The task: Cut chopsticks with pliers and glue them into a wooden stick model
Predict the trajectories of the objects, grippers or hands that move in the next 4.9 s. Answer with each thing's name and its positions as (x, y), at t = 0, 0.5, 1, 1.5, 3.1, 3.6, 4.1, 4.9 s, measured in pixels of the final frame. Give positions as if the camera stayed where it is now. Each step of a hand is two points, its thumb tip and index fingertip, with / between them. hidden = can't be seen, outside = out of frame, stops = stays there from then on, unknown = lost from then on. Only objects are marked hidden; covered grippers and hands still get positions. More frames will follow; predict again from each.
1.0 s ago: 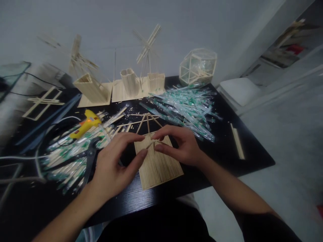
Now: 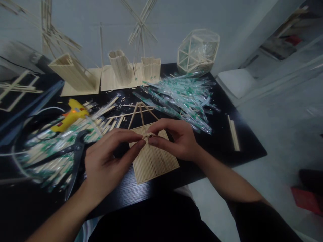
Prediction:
right hand: (149, 143)/(147, 136) (149, 141)/(148, 137) (149, 141)/(148, 136) (149, 141)/(148, 137) outside unknown

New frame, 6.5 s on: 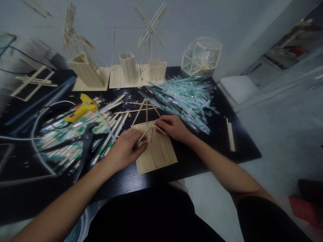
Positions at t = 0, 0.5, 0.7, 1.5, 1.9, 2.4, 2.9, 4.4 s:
left hand: (146, 143)/(145, 143) (147, 144)/(145, 143) (146, 143)/(144, 144) (145, 142)/(143, 145) (145, 141)/(142, 144) (145, 141)/(141, 144) (145, 142)/(142, 145) (137, 140)/(134, 131)
right hand: (155, 121)/(155, 127) (155, 122)/(155, 128) (154, 122)/(155, 128) (154, 122)/(155, 129) (166, 121)/(163, 124) (156, 145)/(154, 139) (156, 141)/(152, 140) (164, 155)/(166, 161)

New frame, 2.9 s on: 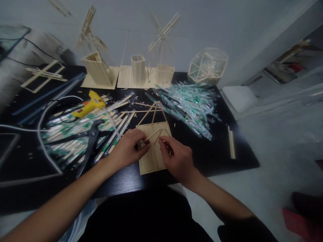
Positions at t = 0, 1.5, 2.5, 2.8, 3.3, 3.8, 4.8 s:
left hand: (150, 143)/(146, 145) (143, 140)/(142, 131) (141, 137)/(140, 132) (141, 137)/(140, 132) (142, 137)/(140, 132) (142, 138)/(142, 133) (141, 136)/(142, 134)
right hand: (162, 143)/(158, 141) (169, 157)/(170, 162) (186, 145)/(186, 148) (185, 153)/(184, 157) (164, 167)/(164, 168) (154, 163)/(154, 165) (168, 164)/(169, 169)

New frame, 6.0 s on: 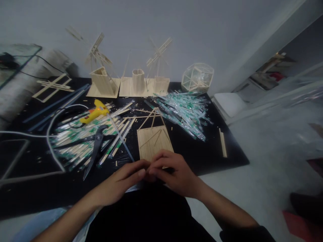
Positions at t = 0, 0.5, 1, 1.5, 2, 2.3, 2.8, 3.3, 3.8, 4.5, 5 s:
left hand: (144, 171)/(153, 170) (128, 157)/(132, 161) (132, 121)/(132, 113) (160, 136)/(159, 131) (160, 135)/(159, 132) stops
right hand: (149, 173)/(148, 177) (150, 169)/(148, 169) (171, 138)/(176, 129) (162, 136)/(164, 121) (162, 133)/(166, 124) (162, 133)/(165, 125) (161, 133)/(165, 127) stops

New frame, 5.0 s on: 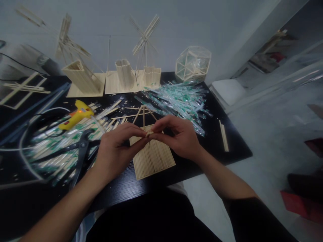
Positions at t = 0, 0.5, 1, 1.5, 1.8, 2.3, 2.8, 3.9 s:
left hand: (148, 138)/(148, 137) (148, 138)/(148, 138) (149, 138)/(148, 138) (148, 139)/(147, 138) (149, 139)/(147, 137) (150, 141)/(147, 137) (149, 139)/(149, 138) (153, 144)/(149, 134)
right hand: (150, 137)/(153, 131) (150, 137)/(153, 131) (150, 137)/(153, 132) (150, 137)/(153, 132) (150, 136)/(151, 131) (148, 141)/(148, 133) (145, 138)/(146, 135) (145, 139)/(145, 135)

